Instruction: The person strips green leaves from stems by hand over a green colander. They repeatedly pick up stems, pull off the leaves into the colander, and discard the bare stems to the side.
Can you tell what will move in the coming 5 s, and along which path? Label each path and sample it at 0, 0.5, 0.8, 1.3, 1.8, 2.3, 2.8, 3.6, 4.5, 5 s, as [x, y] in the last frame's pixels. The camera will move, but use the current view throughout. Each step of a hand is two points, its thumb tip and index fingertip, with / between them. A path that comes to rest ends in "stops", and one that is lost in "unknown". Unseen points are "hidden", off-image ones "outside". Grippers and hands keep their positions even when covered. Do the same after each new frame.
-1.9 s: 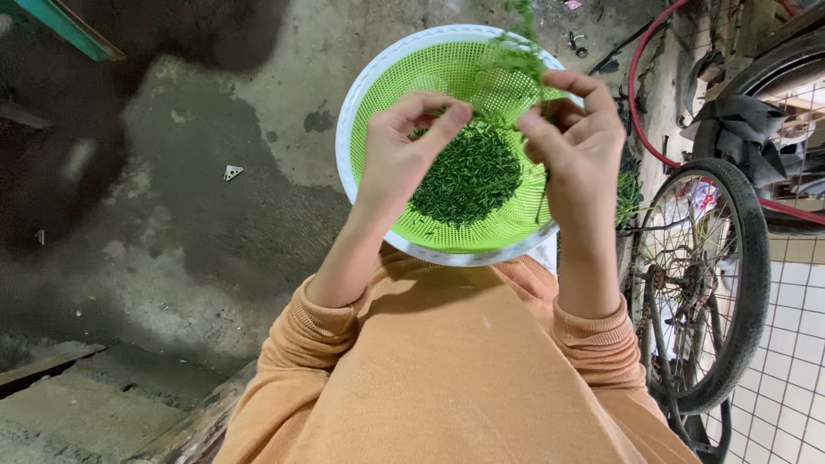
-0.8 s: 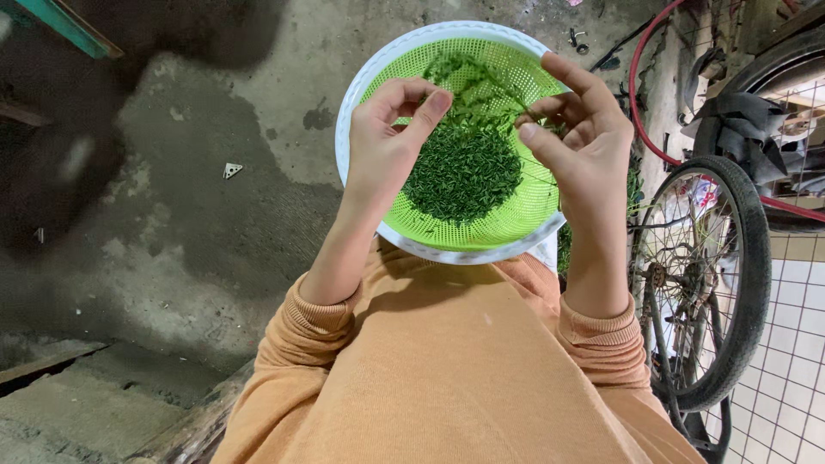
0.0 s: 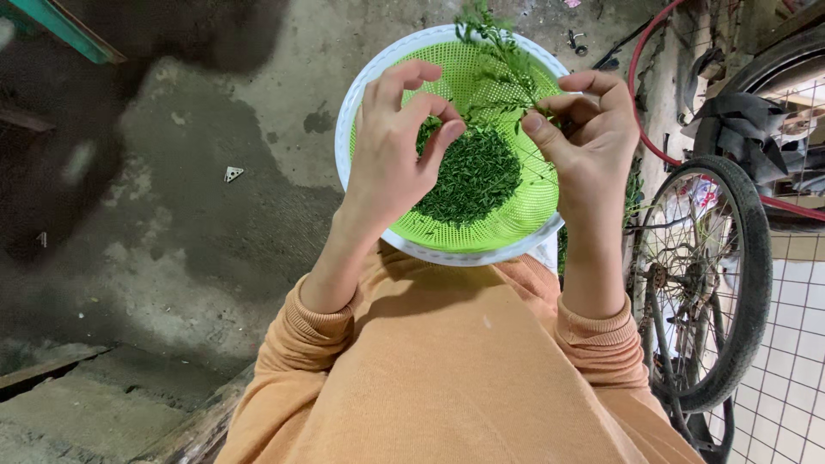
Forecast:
leafy green stem: [526, 88] [510, 84] [457, 132] [465, 134] [474, 181] [490, 167] [493, 180] [502, 162] [435, 96] [465, 77]
left hand: [457, 127]/[445, 123] [456, 119]/[456, 113] [465, 128]/[461, 104] [441, 108]/[433, 89] [443, 104]/[440, 69] [443, 122]/[437, 105] [426, 96]/[426, 106] [430, 104]/[441, 177] [423, 88]/[439, 79] [429, 93]/[438, 78]
right hand: [527, 117]/[567, 85] [519, 130]/[536, 88] [461, 160]/[461, 128] [475, 166]/[472, 143] [481, 147]/[476, 135] [491, 149]/[490, 139] [488, 154]/[487, 144] [514, 136]/[513, 122] [492, 139]/[493, 116] [489, 141]/[493, 131]

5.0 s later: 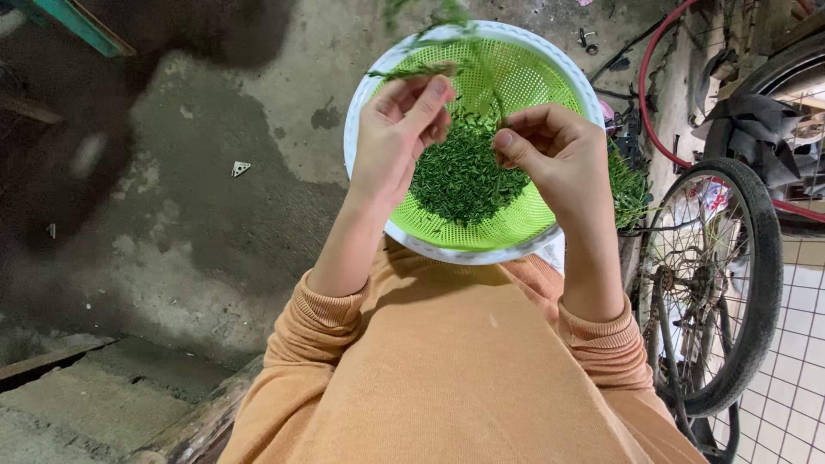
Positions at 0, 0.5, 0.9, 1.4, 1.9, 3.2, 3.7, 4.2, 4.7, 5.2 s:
leafy green stem: [477, 71] [479, 96] [486, 102] [498, 97] [503, 101] [496, 103] [485, 103] [481, 97] [480, 96] [460, 87]
left hand: [441, 87]/[449, 72] [486, 134]/[484, 118] [490, 135]/[484, 124] [507, 162]/[490, 94] [506, 148]/[495, 113] [503, 132]/[502, 129] [497, 124]/[501, 119] [491, 126]/[492, 129] [489, 127]/[486, 128] [484, 118]/[481, 122]
right hand: [499, 137]/[504, 127] [509, 126]/[508, 105] [527, 119]/[522, 109] [510, 128]/[517, 93] [519, 146]/[516, 132] [529, 121]/[525, 119] [538, 110]/[529, 104] [556, 107]/[553, 98] [505, 126]/[504, 112] [522, 112]/[524, 96]

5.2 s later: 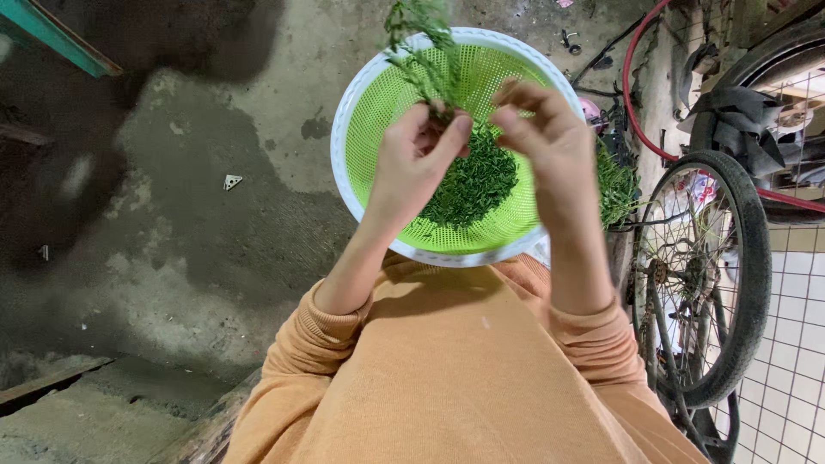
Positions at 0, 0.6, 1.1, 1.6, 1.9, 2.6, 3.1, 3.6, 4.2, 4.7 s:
leafy green stem: [438, 93] [477, 106] [494, 104] [485, 104] [485, 112] [489, 117] [506, 103] [503, 108] [537, 87] [493, 106]
left hand: [463, 123]/[462, 126] [467, 132]/[469, 115] [463, 125]/[467, 113] [454, 117]/[453, 113] [449, 115]/[452, 107] [479, 137]/[472, 122] [452, 129]/[449, 126] [479, 138]/[468, 114] [429, 119]/[419, 116] [463, 125]/[466, 114]
right hand: [501, 115]/[502, 99] [507, 114]/[506, 97] [489, 134]/[495, 102] [501, 139]/[507, 95] [501, 126]/[509, 96] [486, 138]/[507, 87] [525, 119]/[551, 80] [517, 123]/[539, 83] [550, 106]/[568, 78] [500, 128]/[510, 89]

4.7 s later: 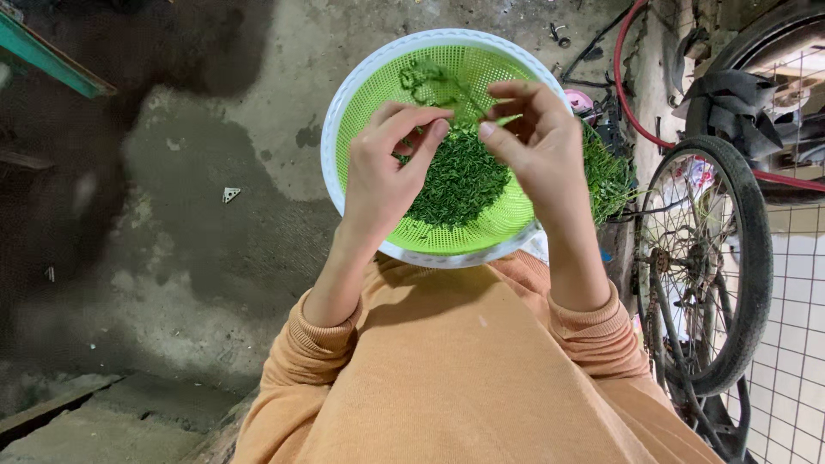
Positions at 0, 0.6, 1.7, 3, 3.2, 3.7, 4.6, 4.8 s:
leafy green stem: [474, 106] [464, 136] [424, 127] [446, 125] [462, 126] [468, 123] [456, 121] [458, 121]
left hand: [444, 127]/[447, 116] [444, 134]/[446, 122] [413, 110]/[421, 103] [408, 130]/[403, 108] [417, 133]/[411, 115] [421, 129]/[421, 112] [424, 139]/[413, 89] [421, 125]/[399, 81]
right hand: [482, 127]/[490, 87] [456, 137]/[458, 114] [451, 142]/[437, 128] [480, 142]/[480, 114] [493, 133]/[494, 108] [498, 132]/[495, 115] [481, 127]/[482, 120] [471, 136]/[474, 124]

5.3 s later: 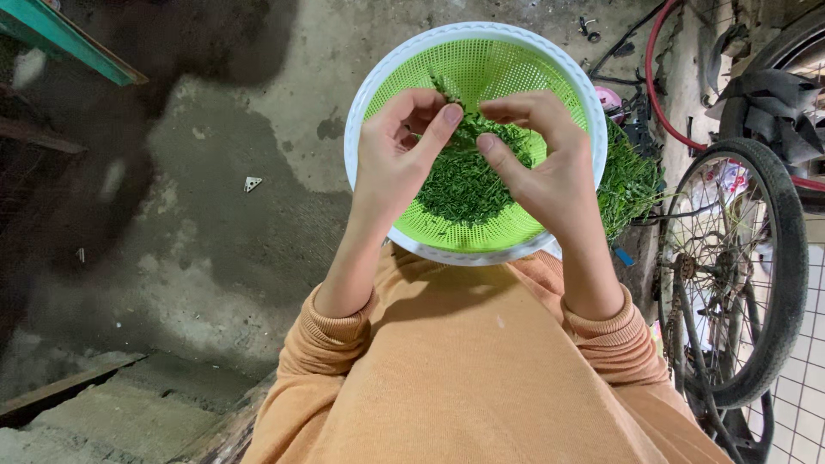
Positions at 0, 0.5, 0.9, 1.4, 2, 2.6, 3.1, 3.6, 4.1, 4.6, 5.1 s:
leafy green stem: [464, 122] [470, 123] [473, 126] [480, 146] [475, 140] [474, 135] [492, 138] [501, 147] [502, 119] [496, 128] [501, 127]
left hand: [455, 112]/[451, 106] [450, 105]/[453, 100] [466, 114]/[466, 108] [444, 100]/[449, 102] [439, 99]/[445, 99] [476, 131]/[462, 83] [466, 136]/[450, 131] [486, 147]/[481, 120] [488, 163]/[482, 143] [484, 150]/[474, 138] [466, 139]/[457, 134]
right hand: [482, 143]/[490, 110] [495, 124]/[494, 113] [485, 131]/[483, 122] [488, 152]/[479, 141] [488, 141]/[484, 113] [497, 140]/[499, 132] [506, 141]/[509, 135] [507, 145]/[506, 139] [530, 111]/[518, 114] [491, 143]/[509, 94] [507, 140]/[521, 85]

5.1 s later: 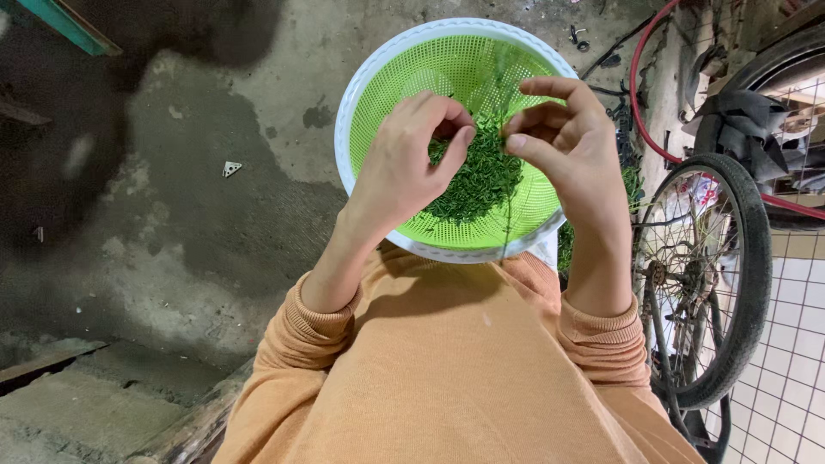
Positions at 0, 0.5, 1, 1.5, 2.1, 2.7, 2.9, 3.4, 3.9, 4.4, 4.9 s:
leafy green stem: [505, 126] [517, 128] [524, 118] [530, 116] [539, 117] [561, 107] [549, 114] [577, 111] [569, 110] [520, 111] [510, 124]
left hand: [470, 135]/[461, 129] [471, 141]/[468, 131] [482, 143]/[475, 136] [476, 134]/[472, 124] [478, 138]/[472, 134] [450, 112]/[449, 87] [488, 138]/[482, 115] [447, 121]/[446, 100] [430, 103]/[429, 98] [474, 129]/[466, 125] [471, 116]/[457, 68]
right hand: [510, 139]/[528, 86] [515, 133]/[533, 80] [506, 125]/[539, 70] [502, 130]/[527, 72] [501, 134]/[536, 77] [528, 124]/[569, 76] [513, 129]/[549, 77] [544, 123]/[587, 73] [538, 122]/[577, 73] [508, 141]/[539, 75] [512, 153]/[521, 82]

